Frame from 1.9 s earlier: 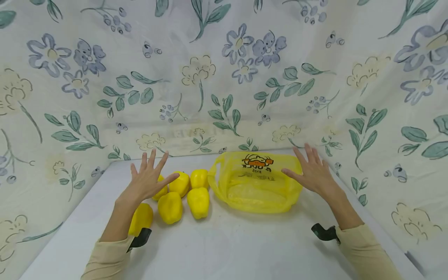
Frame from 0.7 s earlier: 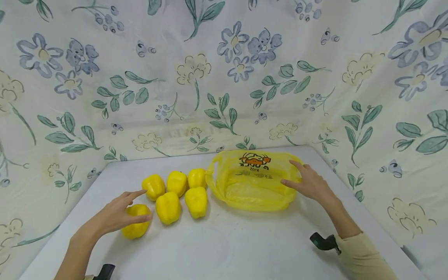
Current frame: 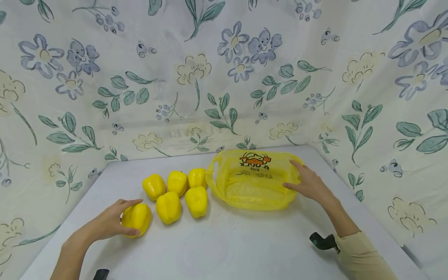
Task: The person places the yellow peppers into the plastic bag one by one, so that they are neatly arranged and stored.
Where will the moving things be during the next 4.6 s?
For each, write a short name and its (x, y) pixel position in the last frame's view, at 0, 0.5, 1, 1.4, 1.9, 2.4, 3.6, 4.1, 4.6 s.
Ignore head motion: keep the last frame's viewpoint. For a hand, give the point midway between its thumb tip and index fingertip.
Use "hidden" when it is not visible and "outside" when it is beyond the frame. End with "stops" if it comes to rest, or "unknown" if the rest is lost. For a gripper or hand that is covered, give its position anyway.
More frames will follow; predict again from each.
yellow bell pepper: (137, 220) (137, 218) (137, 215) (141, 206) (142, 198) (164, 188) (240, 177) (258, 175) (267, 171)
left hand: (137, 217) (137, 216) (137, 212) (141, 204) (142, 196) (164, 186) (241, 176) (259, 176) (267, 171)

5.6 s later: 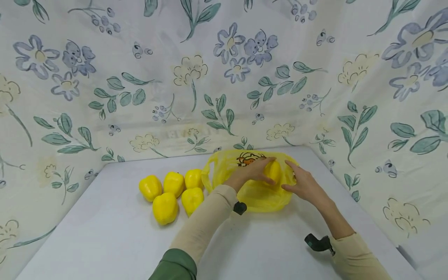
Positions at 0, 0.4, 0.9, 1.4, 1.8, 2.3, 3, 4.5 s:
yellow bell pepper: (165, 209) (165, 209) (165, 209) (165, 209) (165, 209) (165, 209) (163, 210) (157, 200)
left hand: (271, 170) (268, 169) (250, 172) (215, 173) (189, 182) (170, 196) (164, 208) (158, 198)

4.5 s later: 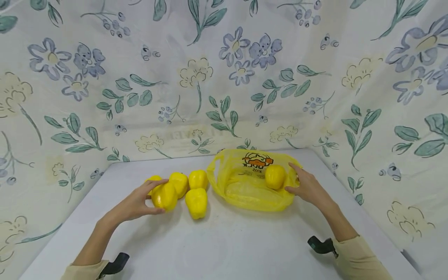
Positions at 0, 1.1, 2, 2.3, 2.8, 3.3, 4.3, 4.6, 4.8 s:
yellow bell pepper: (165, 197) (204, 180) (243, 174) (248, 176) (254, 174) stops
left hand: (162, 197) (202, 181) (241, 173) (246, 175) (251, 173) (254, 170) (248, 169) (241, 170) (234, 172)

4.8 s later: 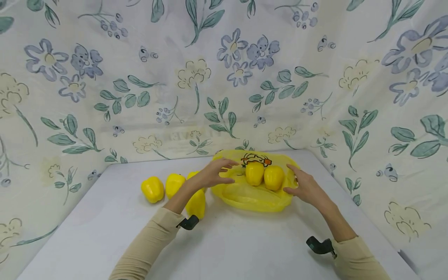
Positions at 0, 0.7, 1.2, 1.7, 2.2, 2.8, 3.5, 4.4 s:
yellow bell pepper: (197, 205) (197, 205) (197, 205) (197, 205) (195, 202) (195, 201) (196, 196) (219, 184)
left hand: (232, 173) (203, 183) (198, 191) (194, 198) (192, 200) (193, 201) (194, 198) (220, 186)

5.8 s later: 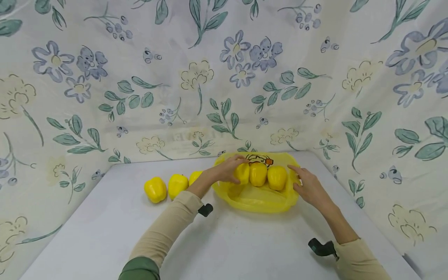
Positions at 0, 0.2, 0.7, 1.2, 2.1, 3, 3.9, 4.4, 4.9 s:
yellow bell pepper: (155, 190) (155, 190) (155, 190) (155, 190) (155, 190) (155, 190) (156, 187) (154, 183) (161, 175)
left hand: (241, 172) (241, 172) (239, 170) (231, 166) (174, 177) (151, 187) (152, 187) (150, 182) (156, 175)

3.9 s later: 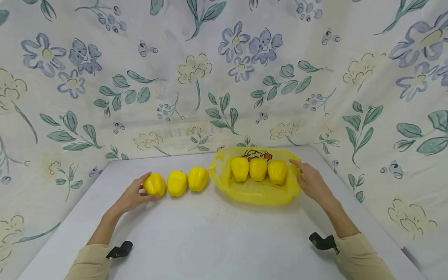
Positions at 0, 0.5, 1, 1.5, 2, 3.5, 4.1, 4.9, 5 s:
yellow bell pepper: (155, 185) (152, 180) (159, 173) (177, 169) (203, 167) (277, 186) (282, 189) (277, 190) (277, 190)
left hand: (150, 184) (148, 179) (155, 172) (172, 169) (198, 166) (273, 184) (277, 184) (248, 173) (240, 170)
right hand: (290, 168) (286, 172) stops

